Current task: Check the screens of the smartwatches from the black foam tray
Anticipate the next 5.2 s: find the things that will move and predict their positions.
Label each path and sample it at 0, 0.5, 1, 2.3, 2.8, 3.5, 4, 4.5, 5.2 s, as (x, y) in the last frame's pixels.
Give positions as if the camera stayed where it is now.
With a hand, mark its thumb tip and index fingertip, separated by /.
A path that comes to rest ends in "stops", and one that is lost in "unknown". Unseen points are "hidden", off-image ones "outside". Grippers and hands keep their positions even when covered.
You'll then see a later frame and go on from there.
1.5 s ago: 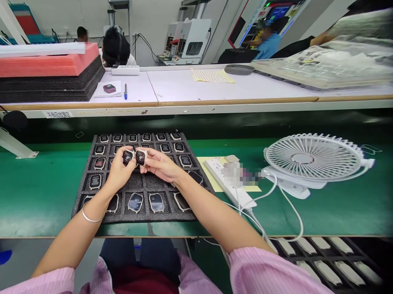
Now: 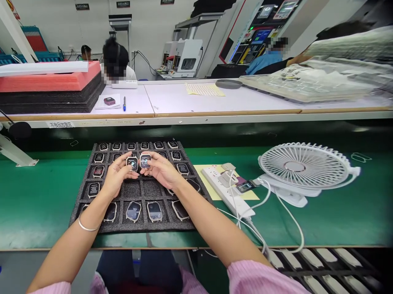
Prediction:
silver-cased square smartwatch: (132, 164) (132, 164) (132, 164) (134, 167) (133, 167) (132, 165) (190, 287) (130, 147) (131, 156)
silver-cased square smartwatch: (146, 162) (145, 162) (145, 162) (147, 164) (146, 164) (145, 163) (144, 168) (155, 170) (147, 156)
right hand: (146, 162)/(143, 153) (144, 165)/(142, 155) (143, 166)/(142, 155) (143, 163)/(143, 157) (145, 167)/(143, 157) (145, 168)/(143, 156) (152, 182)/(141, 160) (166, 183)/(148, 160) (147, 157)/(144, 149)

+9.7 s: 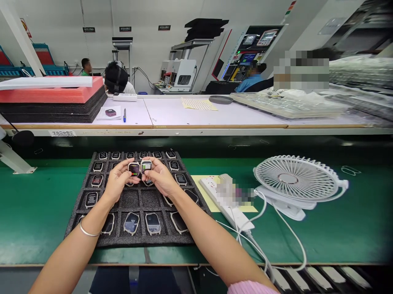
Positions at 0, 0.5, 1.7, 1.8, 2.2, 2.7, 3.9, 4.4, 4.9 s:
silver-cased square smartwatch: (134, 169) (134, 169) (134, 169) (132, 167) (132, 141) (134, 101) (132, 77) (130, 80) (131, 85)
silver-cased square smartwatch: (146, 167) (147, 167) (145, 166) (145, 166) (148, 139) (157, 96) (166, 67) (164, 71) (166, 77)
left hand: (133, 172)/(134, 159) (135, 173)/(134, 159) (133, 173)/(133, 157) (133, 172)/(133, 155) (132, 147)/(131, 126) (142, 110)/(132, 76) (148, 91)/(130, 38) (144, 96)/(129, 40) (148, 99)/(129, 46)
right hand: (144, 172)/(144, 160) (144, 172)/(144, 160) (145, 175)/(142, 159) (145, 174)/(142, 158) (148, 151)/(145, 129) (158, 111)/(153, 79) (165, 89)/(160, 42) (164, 94)/(159, 45) (163, 98)/(160, 50)

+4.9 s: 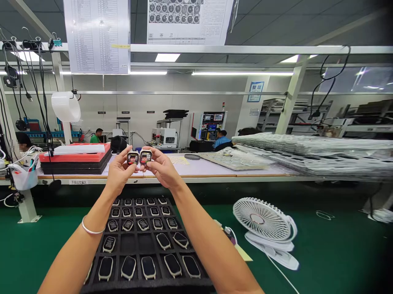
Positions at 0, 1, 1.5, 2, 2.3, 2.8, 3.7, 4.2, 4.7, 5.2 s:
silver-cased square smartwatch: (133, 159) (132, 216) (133, 218) (134, 216) (134, 215) (131, 213) (133, 213) (134, 216) stops
silver-cased square smartwatch: (146, 158) (147, 214) (148, 216) (148, 214) stops
left hand: (139, 165)/(132, 146) (136, 219)/(133, 202) (136, 218)/(134, 205) (135, 218)/(134, 202) (135, 217)/(135, 201) (134, 216)/(132, 199) (137, 219)/(133, 200) (136, 217)/(135, 204) (137, 217)/(136, 206) (139, 221)/(136, 203)
right hand: (145, 165)/(143, 149) (149, 216)/(144, 203) (148, 217)/(144, 206) (147, 218)/(145, 203) (147, 217)/(144, 203) (150, 217)/(147, 200) (149, 220)/(146, 199) (148, 215)/(146, 203) stops

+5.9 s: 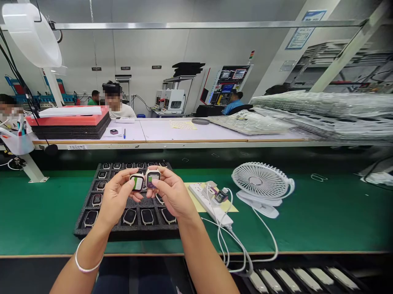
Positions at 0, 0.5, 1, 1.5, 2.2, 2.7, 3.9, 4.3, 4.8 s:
left hand: (135, 178)/(138, 171) (142, 181)/(139, 173) (144, 186)/(138, 169) (142, 183)/(140, 172) (141, 183)/(137, 175) (140, 187)/(135, 169) (138, 179)/(139, 174) (137, 179)/(137, 168) (140, 185)/(134, 162)
right hand: (151, 179)/(149, 169) (152, 177)/(149, 170) (149, 183)/(150, 167) (149, 182)/(150, 171) (149, 180)/(151, 175) (147, 187)/(151, 169) (158, 177)/(152, 171) (155, 177)/(149, 167) (151, 184)/(151, 163)

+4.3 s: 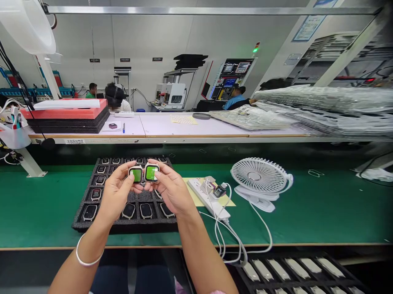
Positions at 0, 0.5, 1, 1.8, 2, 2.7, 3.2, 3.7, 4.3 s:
silver-cased square smartwatch: (136, 175) (135, 170) (137, 175) (124, 175) (126, 184) (130, 190) stops
silver-cased square smartwatch: (152, 172) (152, 169) (154, 176) (147, 178) (145, 188) (146, 191) stops
silver-cased square smartwatch: hidden hidden hidden hidden hidden (162, 192) (155, 178) (126, 162) (127, 168)
silver-cased square smartwatch: hidden hidden hidden hidden (177, 192) (177, 192) (168, 177) (135, 164) (137, 167)
left hand: (136, 173)/(136, 163) (138, 180)/(133, 157) (134, 170)/(138, 164) (133, 178)/(129, 166) (130, 187)/(129, 176) (157, 191)/(153, 188) (158, 180)/(154, 177) (131, 164)/(130, 159) (133, 168)/(130, 160)
right hand: (154, 172)/(148, 161) (149, 179)/(150, 158) (152, 170)/(150, 168) (146, 188)/(143, 169) (145, 195)/(140, 181) (175, 187)/(175, 187) (164, 180)/(165, 179) (136, 165)/(134, 160) (141, 169)/(135, 163)

